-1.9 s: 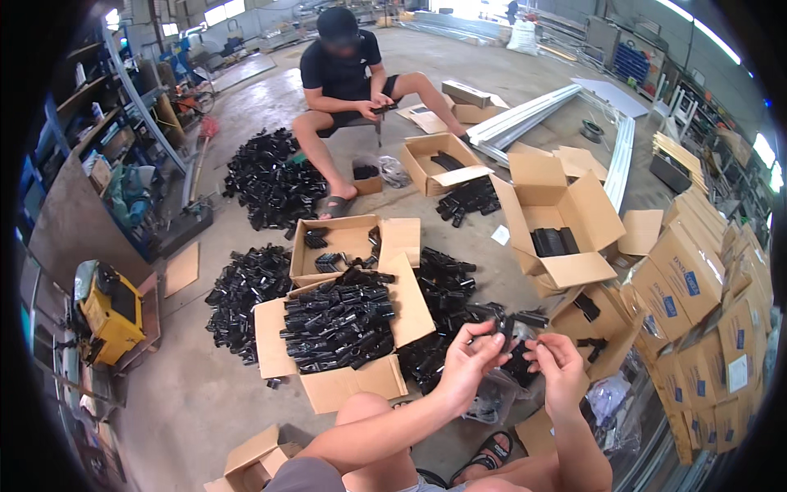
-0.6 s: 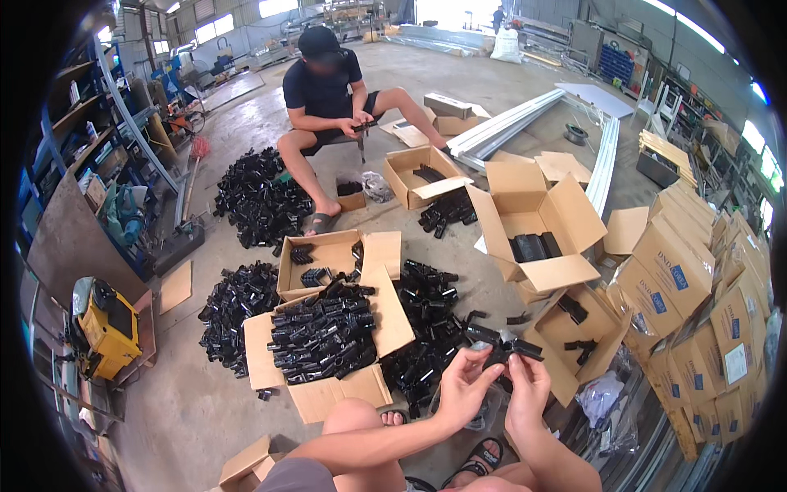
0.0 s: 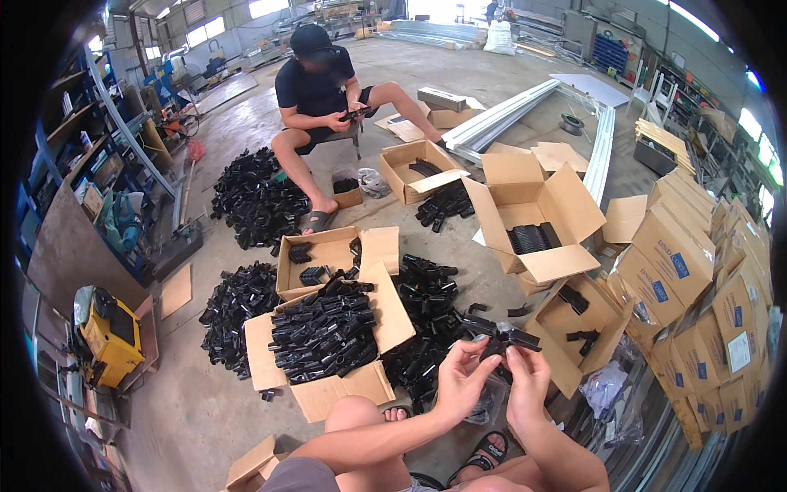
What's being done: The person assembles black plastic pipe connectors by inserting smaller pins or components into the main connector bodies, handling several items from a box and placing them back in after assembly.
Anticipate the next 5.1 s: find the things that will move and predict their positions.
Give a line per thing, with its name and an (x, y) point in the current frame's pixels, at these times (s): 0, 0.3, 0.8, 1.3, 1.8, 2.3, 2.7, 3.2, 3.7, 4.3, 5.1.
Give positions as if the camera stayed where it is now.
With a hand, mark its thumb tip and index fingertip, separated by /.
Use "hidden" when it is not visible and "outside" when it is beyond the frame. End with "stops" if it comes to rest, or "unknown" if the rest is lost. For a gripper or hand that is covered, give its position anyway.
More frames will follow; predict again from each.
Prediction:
black T-shaped pipe connector: (500, 336) (502, 336) (499, 339) (502, 342) (502, 340) (505, 342) (506, 343) (504, 343) (442, 337) (439, 311) (450, 321)
left hand: (496, 358)/(486, 346) (497, 357)/(486, 345) (495, 358)/(486, 346) (497, 361)/(490, 348) (497, 361)/(490, 348) (499, 363)/(492, 348) (501, 364)/(493, 349) (497, 364)/(492, 351) (459, 335)/(449, 326) (432, 324)/(426, 316) (469, 327)/(454, 325)
right hand: (510, 352)/(511, 342) (513, 349)/(512, 341) (512, 352)/(511, 345) (515, 353)/(514, 344) (511, 357)/(513, 347) (512, 359)/(513, 350) (516, 360)/(516, 349) (515, 360)/(514, 351) (501, 358)/(498, 356) (556, 344)/(556, 345) (577, 344)/(588, 337)

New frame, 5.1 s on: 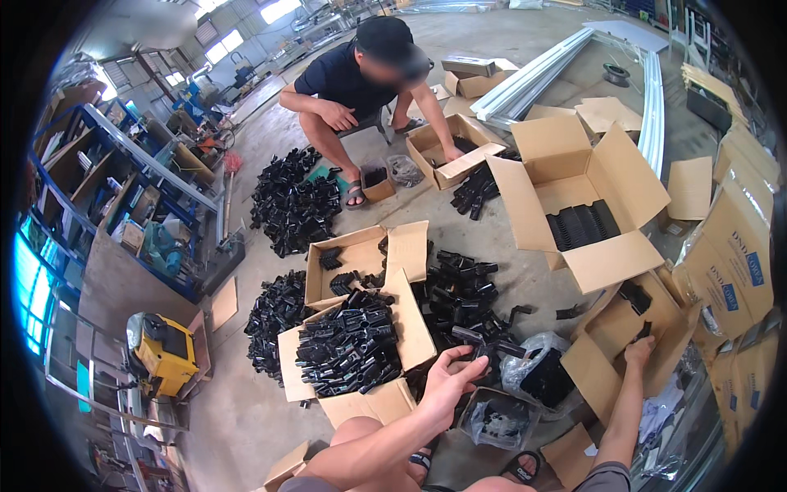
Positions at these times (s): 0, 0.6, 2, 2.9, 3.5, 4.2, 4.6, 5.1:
black T-shaped pipe connector: (475, 344) (491, 362) (521, 421) (536, 440) (554, 447) (541, 447) (537, 448) (530, 449)
black connector half shell: (635, 344) (628, 330) (542, 436) (567, 443) (590, 445) (570, 449) (568, 451) (563, 458)
left hand: (494, 356)/(482, 346) (500, 380)/(489, 365) (514, 453)/(520, 413) (528, 467)/(538, 427) (546, 478)/(543, 464) (536, 474)/(525, 459) (534, 477)/(542, 456) (532, 475)/(540, 450)
right hand: (645, 344)/(658, 336) (617, 329)/(632, 318) (545, 438)/(554, 417) (566, 440)/(559, 431) (593, 440)/(589, 422) (568, 442)/(570, 426) (564, 450)/(565, 430) (556, 456)/(564, 428)

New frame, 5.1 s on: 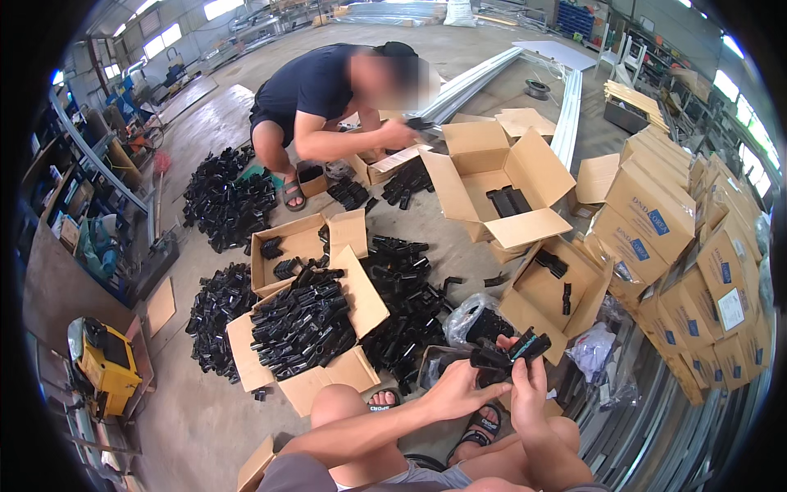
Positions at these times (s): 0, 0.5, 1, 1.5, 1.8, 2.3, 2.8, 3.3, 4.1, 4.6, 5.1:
black T-shaped pipe connector: (496, 363) (496, 358) (487, 365) (487, 364) (486, 364) (474, 367) (471, 368) (469, 372) (464, 375) (460, 379) (407, 332)
black connector half shell: (529, 348) (528, 352) (523, 357) (524, 361) (521, 356) (506, 358) (501, 361) (497, 367) (493, 366) (487, 373) (423, 316)
left hand: (506, 386)/(503, 367) (498, 386)/(502, 356) (503, 375)/(505, 352) (498, 368)/(500, 344) (496, 368)/(504, 349) (497, 379)/(496, 359) (493, 381)/(491, 362) (491, 386)/(486, 373) (487, 386)/(481, 368) (482, 391)/(474, 374) (425, 329)/(422, 323)
right hand: (521, 357)/(517, 338) (522, 357)/(527, 335) (518, 358)/(522, 345) (520, 355)/(523, 348) (519, 355)/(521, 347) (502, 364)/(504, 345) (498, 374)/(508, 346) (499, 374)/(506, 351) (496, 369)/(500, 353) (489, 375)/(494, 353) (504, 353)/(500, 355)

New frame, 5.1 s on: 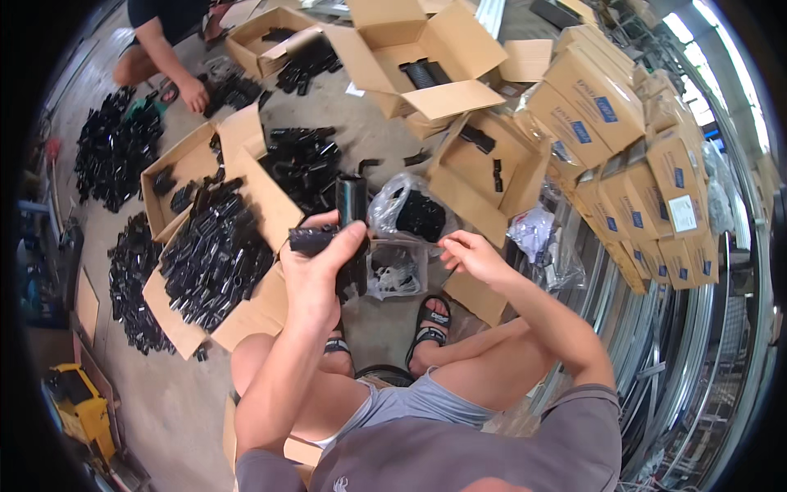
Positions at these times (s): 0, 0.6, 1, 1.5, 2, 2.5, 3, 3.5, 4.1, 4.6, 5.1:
black T-shaped pipe connector: (334, 236) (328, 225) (360, 214) (389, 216) (395, 244) (399, 256) (393, 244) (393, 254) (366, 223) (354, 211) (372, 219)
black connector half shell: (352, 212) (343, 204) (379, 199) (414, 208) (403, 244) (404, 257) (412, 241) (406, 254) (379, 226) (369, 198) (387, 203)
left hand: (357, 228)/(352, 220) (367, 217)/(355, 209) (387, 213)/(375, 205) (398, 225)/(378, 212) (413, 262)/(397, 240) (415, 273)/(403, 253) (411, 263)/(396, 247) (408, 262)/(401, 241) (374, 211)/(374, 196) (359, 204)/(358, 187) (376, 210)/(372, 195)
right hand: (447, 242)/(442, 245) (416, 232)/(422, 229) (420, 233)/(427, 228) (442, 200)/(437, 197) (428, 244)/(428, 234) (427, 262)/(421, 254) (430, 230)/(419, 218) (433, 222)/(418, 224) (390, 275)/(392, 269) (386, 264)/(390, 261) (433, 210)/(437, 196)

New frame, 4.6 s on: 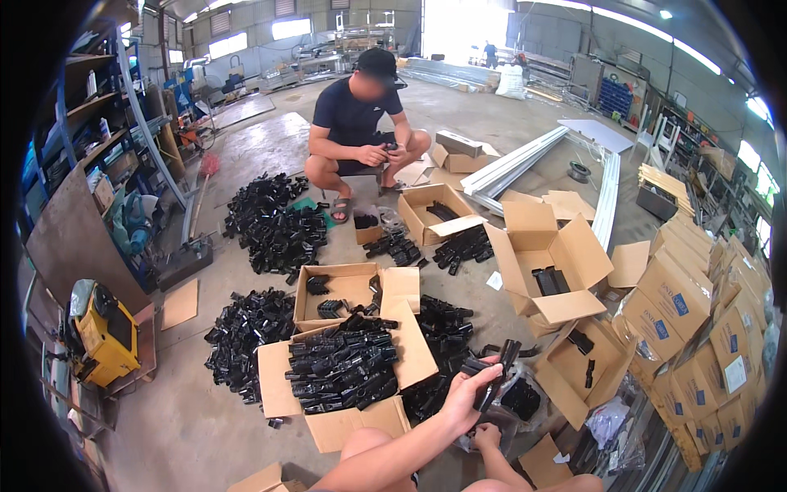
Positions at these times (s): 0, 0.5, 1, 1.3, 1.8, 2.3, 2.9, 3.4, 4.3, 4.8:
black T-shaped pipe connector: (489, 373) (500, 380) (503, 387) (508, 389) (510, 393) (508, 393) (511, 396) (512, 398) (510, 400) (516, 416)
black connector half shell: (502, 367) (513, 372) (513, 381) (519, 383) (521, 386) (520, 387) (524, 388) (525, 392) (522, 395) (526, 415)
left hand: (496, 369)/(496, 358) (507, 374)/(503, 365) (506, 382)/(502, 370) (512, 387)/(507, 375) (516, 391)/(512, 379) (516, 393)/(512, 381) (518, 397)/(514, 385) (517, 400)/(513, 386) (513, 402)/(509, 389) (524, 415)/(523, 405)
right hand: (477, 430)/(480, 429) (541, 381)/(545, 373) (530, 388)/(530, 379) (534, 388)/(535, 379) (535, 393)/(534, 385) (534, 394)/(535, 386) (537, 391)/(535, 393) (536, 396)/(533, 396) (536, 398)/(534, 404) (538, 393)/(536, 402)

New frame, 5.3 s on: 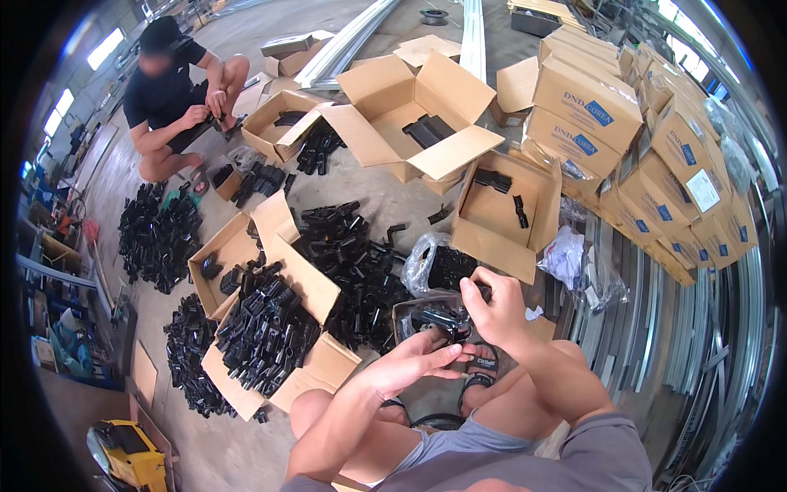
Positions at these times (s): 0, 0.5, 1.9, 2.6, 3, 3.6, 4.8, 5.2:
black T-shaped pipe connector: (448, 320) (466, 321) (444, 313) (434, 312) (434, 310) (429, 321) (406, 317) (407, 316)
black connector half shell: (462, 315) (477, 318) (456, 314) (449, 310) (449, 308) (446, 316) (417, 308) (420, 307)
left hand: (460, 344)/(467, 337) (463, 361)/(467, 346) (448, 350)/(443, 331) (429, 345)/(420, 326) (428, 338)/(417, 323) (441, 319)/(441, 306) (401, 304)/(413, 305) (406, 303)/(410, 301)
right hand: (464, 283)/(471, 293) (478, 282)/(482, 290) (467, 280)/(465, 282) (470, 275)/(454, 287) (467, 275)/(456, 285) (457, 287)/(449, 292) (434, 318)/(437, 307) (434, 309)/(436, 305)

